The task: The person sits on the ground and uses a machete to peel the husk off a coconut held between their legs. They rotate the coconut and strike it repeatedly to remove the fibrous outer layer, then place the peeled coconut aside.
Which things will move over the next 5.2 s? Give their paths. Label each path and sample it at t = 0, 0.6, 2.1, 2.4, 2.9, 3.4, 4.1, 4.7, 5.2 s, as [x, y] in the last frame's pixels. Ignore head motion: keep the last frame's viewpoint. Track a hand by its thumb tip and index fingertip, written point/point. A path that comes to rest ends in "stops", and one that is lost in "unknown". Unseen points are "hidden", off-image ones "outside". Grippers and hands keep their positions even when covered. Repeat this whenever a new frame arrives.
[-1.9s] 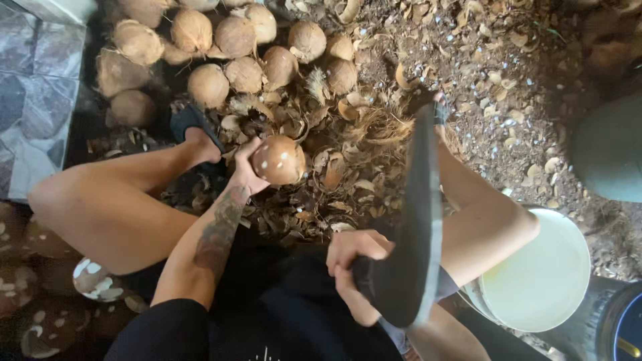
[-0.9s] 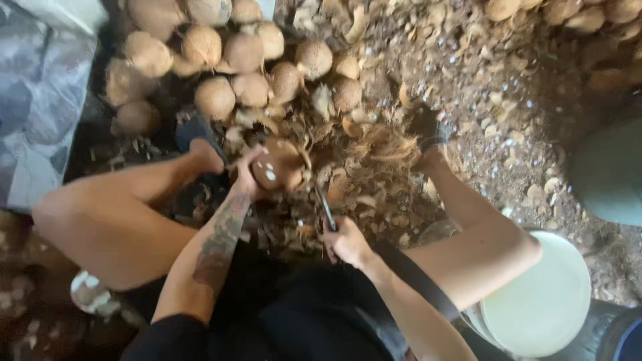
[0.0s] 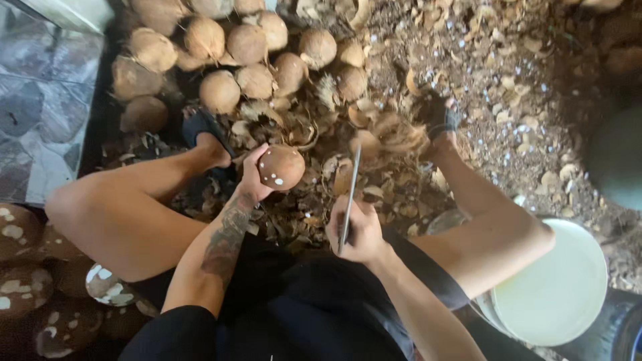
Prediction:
machete: [350, 196] [343, 173] hidden [340, 159] [340, 159] [340, 159] [340, 159] [340, 159] [368, 171]
smooth brown coconut with white spots: [281, 167] [272, 162] [269, 161] [176, 138] outside [96, 335] stops
left hand: [269, 144]/[279, 151] [252, 143]/[267, 144] [263, 140]/[270, 137] [120, 125]/[164, 106] outside outside/[92, 331] outside [215, 100]/[196, 90] [243, 108]/[216, 79]
right hand: [333, 223]/[335, 231] [329, 213]/[328, 212] [304, 140]/[308, 132] [184, 163]/[200, 99] [21, 308]/[13, 259] [117, 308]/[114, 304] [101, 155]/[51, 139] [384, 132]/[388, 125] [369, 197]/[375, 187]

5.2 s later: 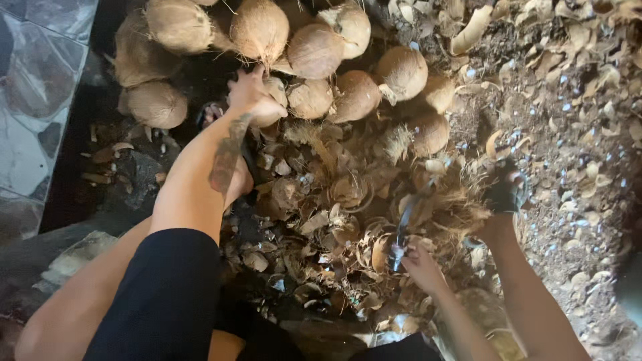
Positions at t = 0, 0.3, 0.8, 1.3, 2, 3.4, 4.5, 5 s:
machete: [405, 221] [403, 213] [431, 246] [427, 310] outside [362, 290] [358, 294] [348, 296]
tan fibrous coconut: [265, 100] [275, 122] [304, 201] [324, 246] [319, 239] [327, 263] [319, 246] [311, 240]
left hand: [289, 120]/[263, 66] [292, 113]/[265, 102] [245, 189]/[302, 169] [279, 239]/[300, 231] [298, 226]/[319, 215] [319, 262]/[331, 236] [295, 232]/[313, 227] [294, 228]/[314, 222]
right hand: [401, 263]/[409, 247] [375, 250]/[392, 245] [417, 308]/[415, 297] outside outside outside outside [338, 355]/[339, 359]

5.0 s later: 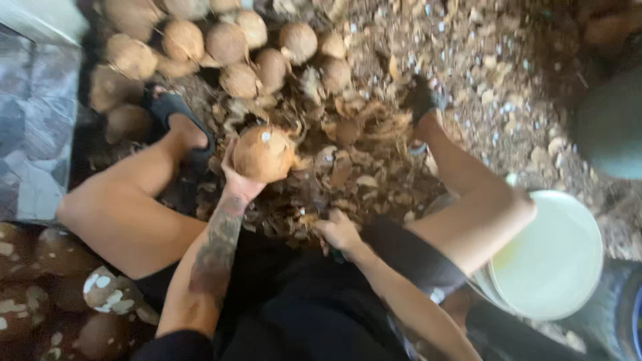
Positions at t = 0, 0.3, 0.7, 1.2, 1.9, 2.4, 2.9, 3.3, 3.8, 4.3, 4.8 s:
machete: [323, 206] [400, 175] [331, 193] [323, 204] [324, 174] [323, 195] [326, 208] [445, 272] [381, 181] [342, 180] [329, 194]
left hand: [240, 139]/[260, 139] [239, 140]/[262, 141] [239, 136]/[265, 137] [240, 141]/[266, 138] [241, 138]/[269, 135] [242, 138]/[272, 134] [244, 139]/[274, 135] [243, 142]/[274, 141] [245, 140]/[272, 139] [236, 136]/[270, 132] [237, 140]/[264, 131]
right hand: [317, 233]/[321, 240] [335, 226]/[335, 238] [329, 228]/[330, 242] [317, 230]/[325, 248] [329, 231]/[331, 239] [325, 234]/[329, 243] [320, 231]/[328, 241] [331, 233]/[332, 234] [335, 231]/[334, 235] [338, 217]/[339, 230] [331, 228]/[336, 237]

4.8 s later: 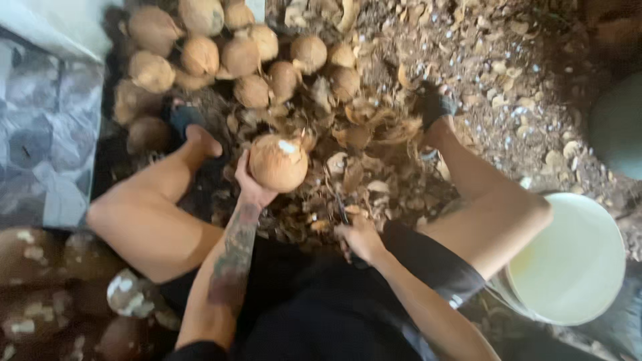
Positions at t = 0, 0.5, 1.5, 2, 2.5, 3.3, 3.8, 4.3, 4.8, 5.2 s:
machete: [338, 204] [343, 215] [437, 249] [391, 184] [353, 174] [450, 228] [388, 168] [352, 176] [332, 203] [316, 190]
tan fibrous coconut: [278, 163] [283, 168] [280, 167] [280, 168] [278, 169] [278, 169] [281, 170] [276, 156] [282, 177] [279, 170]
left hand: [250, 150]/[275, 142] [253, 154]/[276, 152] [254, 153]/[271, 150] [254, 153]/[274, 150] [254, 154]/[276, 152] [247, 151]/[268, 148] [258, 152]/[279, 150] [257, 143]/[277, 141] [261, 159]/[279, 159] [260, 152]/[283, 152]
right hand: [339, 237]/[345, 246] [342, 234]/[344, 242] [335, 236]/[341, 237] [341, 233]/[342, 230] [343, 227]/[347, 236] [340, 233]/[341, 233] [343, 227]/[343, 230] [347, 216]/[349, 241] [333, 242]/[339, 254] [335, 228]/[343, 237]

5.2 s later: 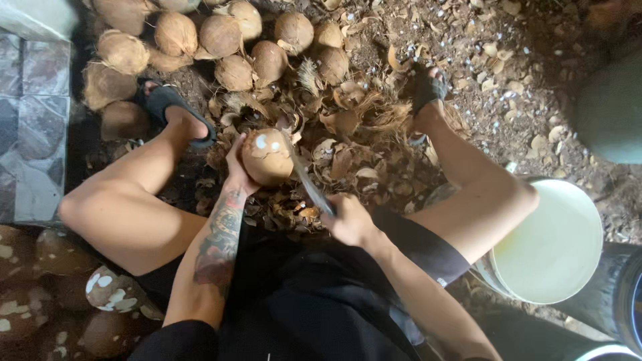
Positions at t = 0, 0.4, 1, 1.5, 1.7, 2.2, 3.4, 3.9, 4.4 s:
machete: [306, 178] [374, 176] [386, 157] [329, 168] [409, 239] [366, 161] [381, 169] [333, 185] [318, 187]
tan fibrous coconut: [267, 157] [269, 157] [270, 159] [264, 145] [267, 157] [267, 157] [263, 145] [271, 148] [276, 148]
left hand: [247, 139]/[271, 138] [249, 139]/[266, 134] [248, 144]/[269, 138] [235, 140]/[255, 127] [241, 145]/[265, 136] [247, 142]/[265, 134] [246, 144]/[254, 129] [247, 143]/[258, 127] [248, 142]/[264, 130]
right hand: [325, 218]/[333, 227] [328, 228]/[327, 231] [334, 213]/[341, 224] [326, 219]/[331, 240] [322, 222]/[330, 225] [331, 229]/[328, 215] [320, 222]/[324, 234] [324, 225]/[324, 228] [318, 229]/[323, 230]

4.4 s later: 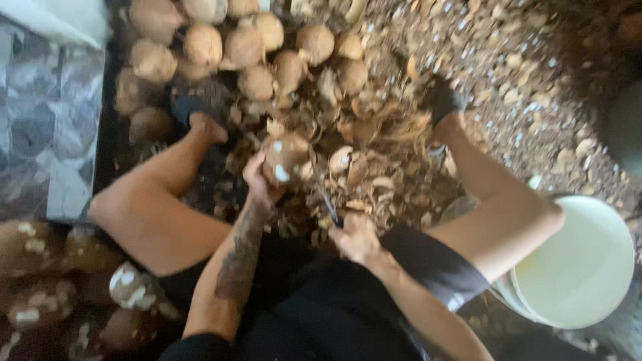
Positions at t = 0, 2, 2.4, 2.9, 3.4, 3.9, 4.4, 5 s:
machete: [328, 199] [331, 201] [330, 188] [323, 184] [388, 217] [394, 250] [393, 196] [439, 270]
tan fibrous coconut: [287, 160] [283, 161] [279, 157] [281, 161] [286, 165] [284, 172] [284, 169] [285, 178]
left hand: [260, 155]/[276, 143] [269, 155]/[276, 148] [256, 147]/[272, 136] [261, 149]/[274, 139] [264, 148]/[281, 150] [270, 151]/[279, 155] [268, 151]/[285, 151] [275, 152]/[288, 155]
right hand: [328, 241]/[333, 242] [327, 239]/[337, 245] [323, 240]/[325, 244] [336, 227]/[341, 229] [333, 231]/[336, 237] [348, 237]/[350, 230] [350, 247]/[347, 239] [354, 249]/[356, 256]

